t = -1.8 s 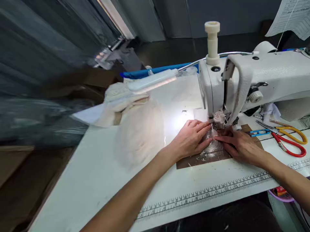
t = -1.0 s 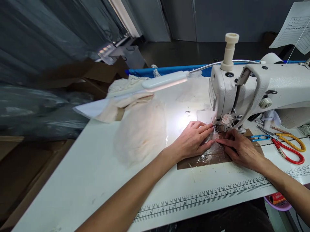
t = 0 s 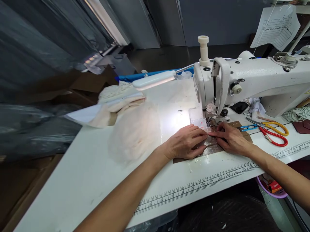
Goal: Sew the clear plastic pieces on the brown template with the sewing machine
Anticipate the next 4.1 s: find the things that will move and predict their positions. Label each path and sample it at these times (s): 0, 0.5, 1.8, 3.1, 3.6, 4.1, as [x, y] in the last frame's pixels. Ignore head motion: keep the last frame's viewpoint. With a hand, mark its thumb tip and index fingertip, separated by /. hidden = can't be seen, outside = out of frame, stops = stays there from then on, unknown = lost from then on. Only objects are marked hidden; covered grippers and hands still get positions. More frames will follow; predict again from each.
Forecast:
sheer translucent piece: [207, 135] [207, 134] [203, 128] [196, 119] hidden hidden
left hand: [205, 144]/[207, 141] [205, 145]/[207, 141] [205, 141]/[205, 132] [201, 125]/[196, 113] unknown
right hand: [216, 137]/[207, 133] [216, 137]/[207, 133] [214, 135]/[207, 130] [221, 129]/[216, 129] [220, 133]/[212, 131] [220, 135]/[212, 131]

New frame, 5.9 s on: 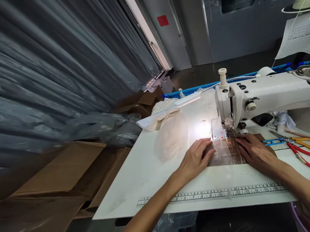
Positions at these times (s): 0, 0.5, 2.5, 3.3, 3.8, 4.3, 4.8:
sheer translucent piece: [214, 151] [224, 155] [212, 141] [226, 148] [226, 143] stops
left hand: [214, 152]/[215, 146] [222, 151]/[216, 151] unknown
right hand: [239, 145]/[233, 140] [238, 149]/[235, 153] [228, 140]/[229, 141] [231, 147]/[227, 144] [235, 142]/[226, 139] [234, 145]/[226, 140] [238, 144]/[228, 141]

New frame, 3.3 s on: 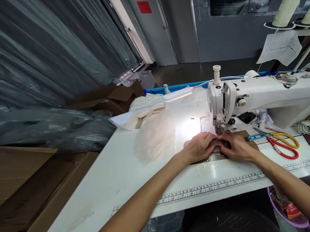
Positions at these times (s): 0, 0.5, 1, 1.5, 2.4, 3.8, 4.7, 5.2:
left hand: [216, 143]/[217, 141] [215, 141]/[216, 143] [216, 142]/[218, 144] [216, 143]/[217, 145] [214, 138]/[215, 137] [214, 138]/[216, 132] [214, 138]/[217, 131] [212, 136]/[213, 136]
right hand: [220, 144]/[216, 141] [223, 139]/[215, 136] [222, 141]/[215, 137] [227, 140]/[217, 137] [226, 146]/[217, 145] [225, 145]/[215, 142] stops

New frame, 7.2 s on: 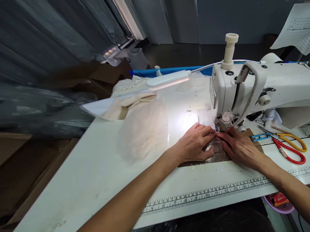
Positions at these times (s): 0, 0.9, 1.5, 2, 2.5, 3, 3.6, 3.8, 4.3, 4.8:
sheer translucent piece: [212, 132] [209, 128] [208, 125] [206, 121] [204, 120] hidden hidden hidden hidden hidden
sheer translucent piece: hidden hidden hidden hidden hidden hidden hidden [141, 140] [145, 135] [207, 151]
left hand: [213, 146]/[216, 138] [216, 143]/[214, 133] [210, 129]/[209, 120] [206, 126]/[205, 120] [204, 124]/[204, 124] unknown
right hand: [223, 141]/[216, 135] [231, 125]/[230, 132] [235, 142]/[228, 138] [236, 143]/[228, 139] [236, 143]/[229, 139] [238, 145]/[229, 140] [236, 148]/[229, 142] [236, 149]/[229, 142] [236, 146]/[229, 140] [237, 145]/[229, 140]

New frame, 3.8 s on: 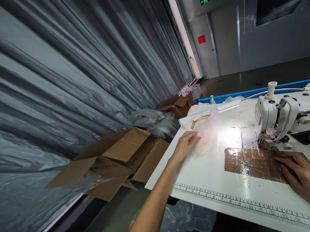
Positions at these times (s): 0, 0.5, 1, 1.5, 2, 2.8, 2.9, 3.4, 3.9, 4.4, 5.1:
sheer translucent piece: [202, 142] [207, 138] [250, 159] [251, 162] [259, 162] [248, 154] [247, 155] [255, 159] [261, 169] [255, 165] [255, 155]
left hand: [200, 138]/[199, 134] [205, 133]/[206, 137] [261, 180]/[259, 179] [215, 140]/[220, 135] [251, 154]/[252, 156] [231, 145]/[231, 137] [231, 142]/[233, 136] [255, 155]/[257, 155] [260, 157]/[260, 159] [254, 149]/[254, 153] [254, 163]/[257, 165]
right hand: [281, 165]/[273, 158] [282, 163]/[273, 157] [283, 162]/[273, 156] [275, 183]/[263, 182] [282, 173]/[270, 171] [271, 157]/[262, 149] [273, 153]/[266, 149] [275, 154]/[265, 151] [262, 162]/[257, 161] [264, 170]/[268, 175] [266, 155]/[257, 152]

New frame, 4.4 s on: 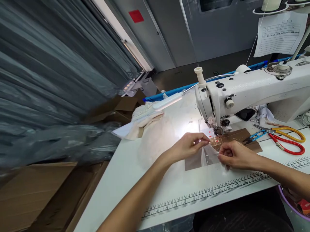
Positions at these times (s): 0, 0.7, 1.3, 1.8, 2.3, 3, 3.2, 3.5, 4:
sheer translucent piece: [210, 157] [212, 145] [213, 148] [214, 146] [215, 144] stops
left hand: [207, 141]/[209, 145] [210, 154]/[213, 154] [211, 148]/[213, 150] [213, 151]/[214, 150] [213, 151]/[215, 151] [212, 152]/[212, 154] [213, 152]/[212, 153] [212, 150]/[213, 150] [210, 145]/[213, 145]
right hand: [218, 158]/[222, 160] [221, 142]/[214, 141] [225, 151]/[216, 151] [222, 143]/[213, 141] [221, 143]/[213, 139] [220, 142]/[215, 139] [223, 143]/[213, 138] [224, 146]/[213, 145] [222, 154]/[210, 153]

